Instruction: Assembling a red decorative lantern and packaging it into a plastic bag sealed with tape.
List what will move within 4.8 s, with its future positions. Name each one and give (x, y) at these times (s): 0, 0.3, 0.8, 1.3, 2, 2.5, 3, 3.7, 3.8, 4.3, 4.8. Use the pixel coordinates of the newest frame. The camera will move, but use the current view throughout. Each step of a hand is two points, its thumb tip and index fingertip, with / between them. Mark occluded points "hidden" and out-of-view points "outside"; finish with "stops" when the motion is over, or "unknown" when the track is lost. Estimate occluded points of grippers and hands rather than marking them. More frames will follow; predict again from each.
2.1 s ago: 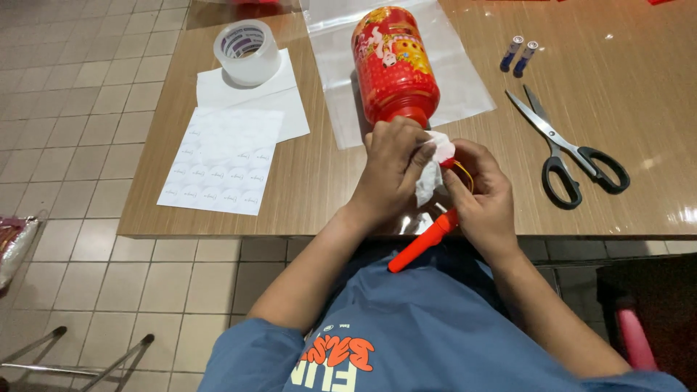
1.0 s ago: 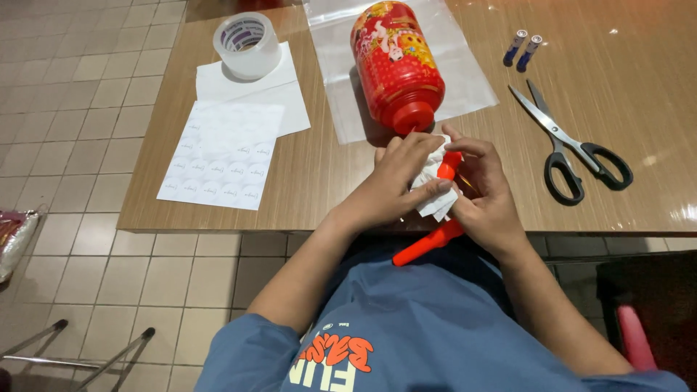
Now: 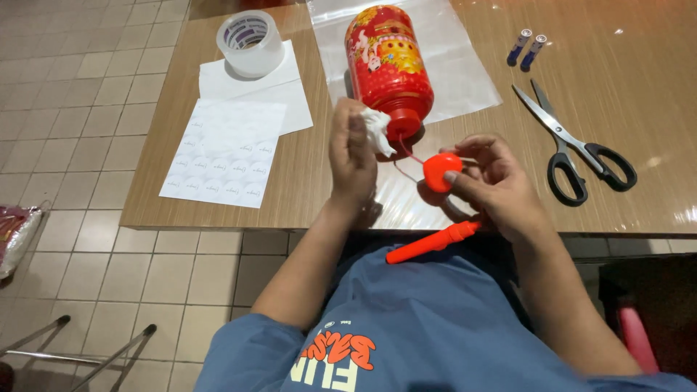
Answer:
red decorative lantern with handle: (389, 68) (399, 48) (416, 29) (418, 28) (404, 78) (409, 85) (429, 77) (423, 66) stops
crumpled white tissue: (377, 131) (348, 121) (352, 118) (367, 87) (460, 39) (457, 60) (402, 38) (408, 17) (409, 13) outside (425, 29)
left hand: (356, 124)/(381, 130) (317, 105)/(336, 125) (323, 99)/(341, 111) (347, 63)/(355, 70) (463, 73)/(459, 33) (454, 80)/(459, 60) outside/(395, 27) (407, 3)/(409, 16) (401, 8)/outside (403, 11)/outside outside
right hand: (450, 179)/(464, 148) (494, 120)/(511, 110) (512, 83)/(514, 85) (452, 82)/(469, 86) (481, 74)/(477, 86) (476, 98)/(466, 111) (456, 47)/(420, 26) (411, 83)/outside (404, 81)/outside (406, 81)/outside (425, 85)/outside

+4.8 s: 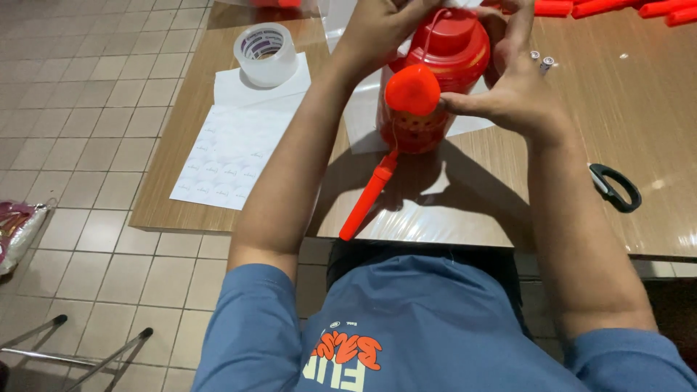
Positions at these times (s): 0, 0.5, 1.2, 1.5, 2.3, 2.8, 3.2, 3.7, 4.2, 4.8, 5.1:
red decorative lantern with handle: (433, 78) (445, 80) (425, 82) (437, 93) (448, 111) (440, 109) (447, 104) (465, 117) (460, 112) (438, 119) (450, 113)
crumpled white tissue: (439, 45) (446, 70) (390, 54) (444, 13) (471, 42) (397, 108) (423, 81) (470, 119) (425, 117) (477, 126) (439, 115)
left hand: outside/(439, 4) (447, 16)/outside outside/(424, 21) (436, 18)/(446, 27) (455, 38)/(473, 32) (415, 48)/(436, 68) (434, 36)/(454, 25) (472, 77)/(486, 56) (430, 74)/(439, 79) (501, 73)/(505, 65) (459, 69)/(453, 72)
right hand: (437, 97)/(482, 0) (469, 49)/(489, 1) (452, 109)/(455, 3) (474, 117)/(475, 29) (480, 129)/(484, 50) (474, 117)/(476, 38) (464, 102)/(487, 25) (500, 35)/(514, 55) (538, 37)/(545, 49) (516, 76)/(524, 87) (524, 74)/(522, 88)

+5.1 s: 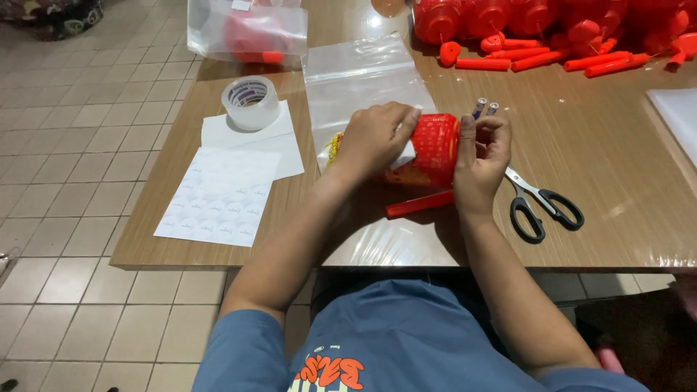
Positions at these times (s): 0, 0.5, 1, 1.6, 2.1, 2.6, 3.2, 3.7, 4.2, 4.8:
red decorative lantern with handle: (412, 150) (400, 158) (399, 156) (397, 138) (386, 132) (381, 134) (386, 133) (387, 132) (397, 134) (398, 134)
crumpled white tissue: (404, 152) (428, 132) (360, 135) (416, 135) (395, 112) (407, 113) (399, 110) (398, 113) (369, 123) (375, 121)
left hand: (416, 115)/(413, 117) (447, 111)/(437, 126) (367, 112)/(361, 126) (429, 120)/(422, 105) (391, 80)/(387, 100) (416, 130)/(414, 105) (405, 80)/(394, 103) (402, 113)/(395, 96) (364, 103)/(366, 99) (371, 98)/(368, 108)
right hand: (465, 118)/(466, 129) (449, 132)/(458, 137) (469, 119)/(463, 130) (445, 93)/(443, 113) (402, 97)/(400, 92) (413, 94)/(410, 93) (407, 73)/(409, 70) (398, 77)/(396, 81) (405, 86)/(408, 92) (402, 88)/(406, 91)

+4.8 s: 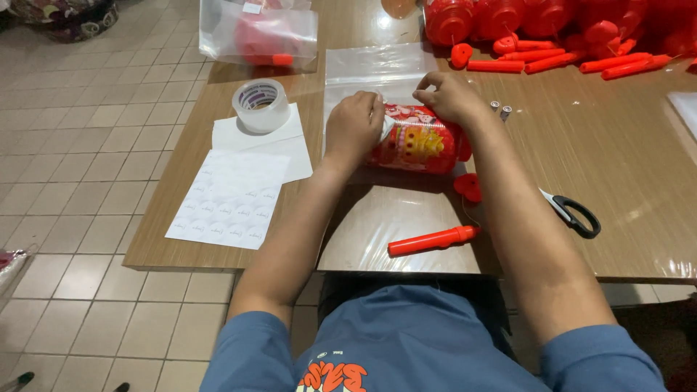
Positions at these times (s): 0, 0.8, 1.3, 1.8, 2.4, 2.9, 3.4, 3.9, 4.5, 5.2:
red decorative lantern with handle: (409, 138) (398, 134) (397, 136) (397, 135) (400, 139) (401, 139) (402, 138) (410, 153) (406, 154) (414, 153)
crumpled white tissue: (387, 125) (357, 122) (353, 130) (346, 129) (335, 156) (327, 139) (328, 143) (316, 134) (331, 104) (558, 139)
left hand: (383, 102)/(379, 112) (355, 97)/(358, 118) (344, 107)/(356, 131) (332, 107)/(338, 127) (337, 129)/(343, 129) (346, 137)/(344, 141) (353, 131)/(337, 123) (394, 161)/(388, 115) (303, 117)/(312, 107) (426, 174)/(415, 113)
right hand: (415, 91)/(418, 94) (398, 94)/(404, 101) (404, 94)/(408, 110) (404, 96)/(408, 107) (404, 100)/(409, 107) (404, 100)/(410, 104) (405, 98)/(410, 106) (438, 92)/(444, 86) (496, 74)/(499, 63) (567, 141)/(579, 124)

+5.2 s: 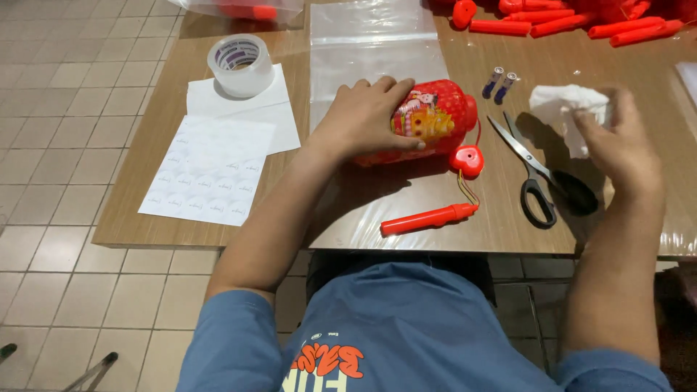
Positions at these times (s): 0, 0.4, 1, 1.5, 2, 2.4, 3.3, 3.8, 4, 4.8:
red decorative lantern with handle: (412, 123) (402, 125) (397, 152) (398, 155) (490, 70) (506, 62) (448, 142) (443, 138) (447, 135) (430, 136)
crumpled white tissue: (568, 111) (577, 133) stops
clear plastic bag: (376, 68) (376, 68) (376, 68) (376, 68) (376, 68) (379, 83) (390, 68) (431, 84) (436, 74) (412, 85)
left hand: (423, 147)/(413, 78) (407, 150)/(403, 89) (396, 161)/(409, 114) (392, 96)/(397, 73) (378, 150)/(387, 113) (391, 140)/(397, 137) (377, 85)/(374, 98) (443, 64)/(448, 59) (448, 70)/(453, 65) (406, 107)/(399, 105)
right hand: (575, 113)/(589, 94) (447, 232)/(435, 202) (467, 184)/(470, 126) (463, 191)/(471, 150) (532, 142)/(557, 119) (552, 130)/(568, 116) (500, 197)/(535, 162) (451, 192)/(495, 162) (454, 190)/(497, 163) (432, 188)/(471, 159)

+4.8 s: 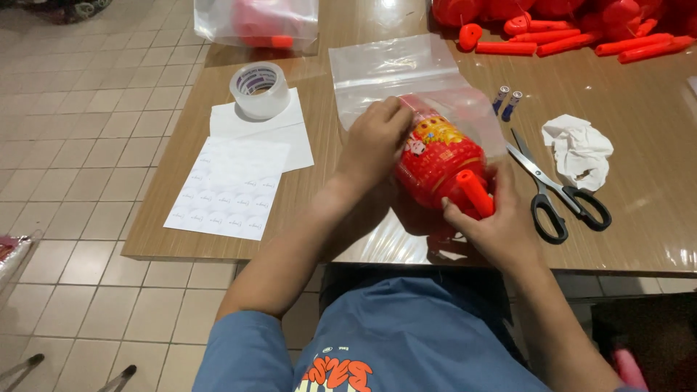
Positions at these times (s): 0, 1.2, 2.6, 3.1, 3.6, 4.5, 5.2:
red decorative lantern with handle: (436, 155) (399, 99) (412, 83) (407, 83) (407, 92) (391, 98) (382, 85)
clear plastic bag: (414, 109) (394, 112) (430, 101) (425, 100) (435, 105) (411, 112) (408, 116)
left hand: (413, 127)/(406, 125) (404, 159)/(407, 139) (482, 174)/(485, 181) (456, 169)/(471, 174) (467, 162)/(477, 174) (474, 179)/(490, 189) (410, 156)/(409, 156)
right hand: (438, 204)/(477, 176) (407, 169)/(411, 119) (412, 117)/(414, 93) (414, 125)/(428, 81) (459, 143)/(457, 109) (414, 76)/(413, 67) (431, 110)/(428, 97)

